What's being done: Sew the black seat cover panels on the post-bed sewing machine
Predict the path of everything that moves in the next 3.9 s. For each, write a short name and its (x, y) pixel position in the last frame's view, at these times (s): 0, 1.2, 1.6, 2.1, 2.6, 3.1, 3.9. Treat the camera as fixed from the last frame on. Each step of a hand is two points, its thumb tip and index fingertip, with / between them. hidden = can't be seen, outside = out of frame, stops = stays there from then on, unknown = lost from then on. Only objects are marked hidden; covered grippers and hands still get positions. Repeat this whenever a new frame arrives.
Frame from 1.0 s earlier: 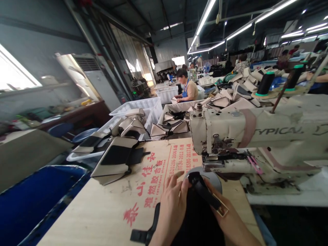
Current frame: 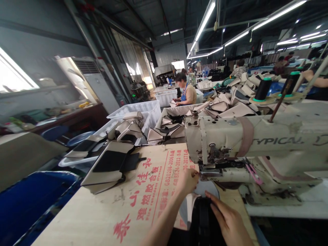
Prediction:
black and beige panel with buckle strap: (200, 227) (186, 238) (187, 238) (185, 233) (188, 237) (188, 232) (188, 238)
left hand: (197, 173)/(199, 173) (194, 200)/(206, 197) (206, 198)/(204, 207) (206, 189)/(201, 199) (199, 197)/(206, 192) (199, 192)/(207, 193) (193, 192)/(198, 191)
right hand: (213, 207)/(205, 196) (214, 206)/(206, 197) (213, 210)/(209, 213) (212, 201)/(208, 196) (214, 198)/(210, 194) (213, 194)/(207, 192) (209, 189)/(205, 190)

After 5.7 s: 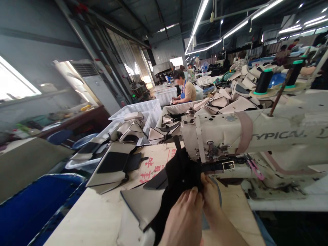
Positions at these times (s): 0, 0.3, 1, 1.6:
black and beige panel with buckle strap: (161, 198) (159, 198) (160, 192) (158, 192)
left hand: (196, 201)/(203, 192) (202, 174)/(192, 166) (190, 167)/(194, 167) (194, 165)/(197, 165)

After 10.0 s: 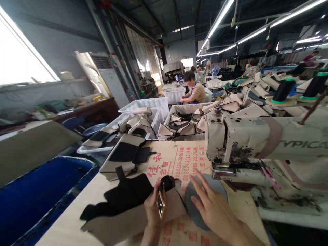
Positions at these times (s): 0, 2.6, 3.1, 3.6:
black and beige panel with buckle strap: (134, 206) (156, 201) stops
left hand: (162, 192)/(162, 184) (208, 167)/(209, 169) (208, 171)/(205, 173) (205, 163)/(204, 167)

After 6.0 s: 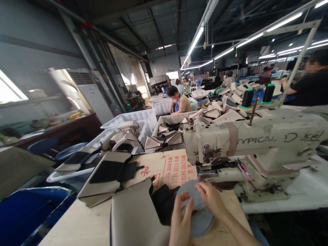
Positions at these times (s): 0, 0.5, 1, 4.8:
left hand: (195, 200)/(192, 198) (197, 171)/(198, 174) (196, 208)/(197, 201) unknown

